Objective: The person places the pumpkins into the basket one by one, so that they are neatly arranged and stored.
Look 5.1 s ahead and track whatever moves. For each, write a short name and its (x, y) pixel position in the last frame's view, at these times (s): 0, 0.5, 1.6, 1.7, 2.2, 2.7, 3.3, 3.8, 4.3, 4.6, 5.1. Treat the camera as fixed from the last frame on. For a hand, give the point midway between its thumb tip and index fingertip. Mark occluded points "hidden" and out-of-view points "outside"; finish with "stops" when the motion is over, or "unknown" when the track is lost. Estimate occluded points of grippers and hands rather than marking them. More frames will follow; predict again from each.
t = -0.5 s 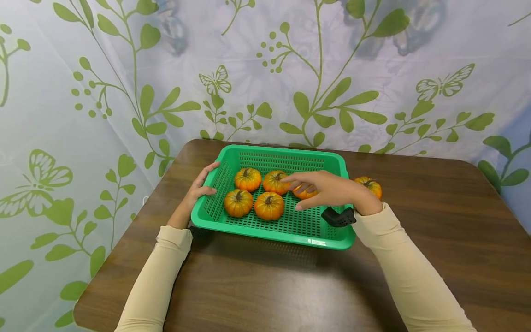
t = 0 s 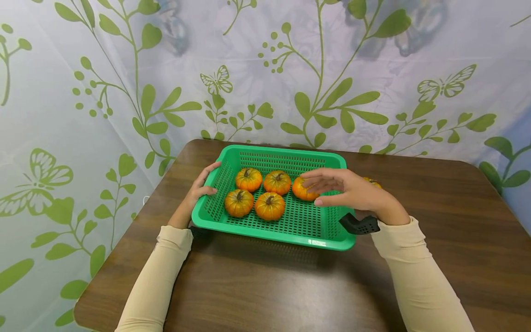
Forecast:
small orange pumpkin: (368, 188) (368, 188) (368, 188) (368, 188) (368, 188) (368, 188) (368, 191) (369, 187) (373, 177) (373, 174) (370, 171)
right hand: (313, 191) (342, 183) (388, 173) (389, 175) (387, 182) (381, 188) (380, 189) (384, 185) (387, 178) (388, 174) (387, 172)

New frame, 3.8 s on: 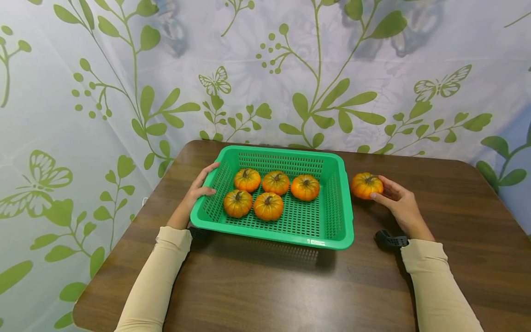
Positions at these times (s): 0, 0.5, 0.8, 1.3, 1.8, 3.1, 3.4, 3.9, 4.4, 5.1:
small orange pumpkin: (367, 186) (370, 177) (370, 174) (367, 171) (363, 170) (341, 178) (334, 183) (320, 192) (311, 202) (307, 212)
right hand: (381, 185) (384, 178) (385, 174) (384, 172) (380, 171) (356, 179) (348, 183) (333, 192) (321, 202) (314, 211)

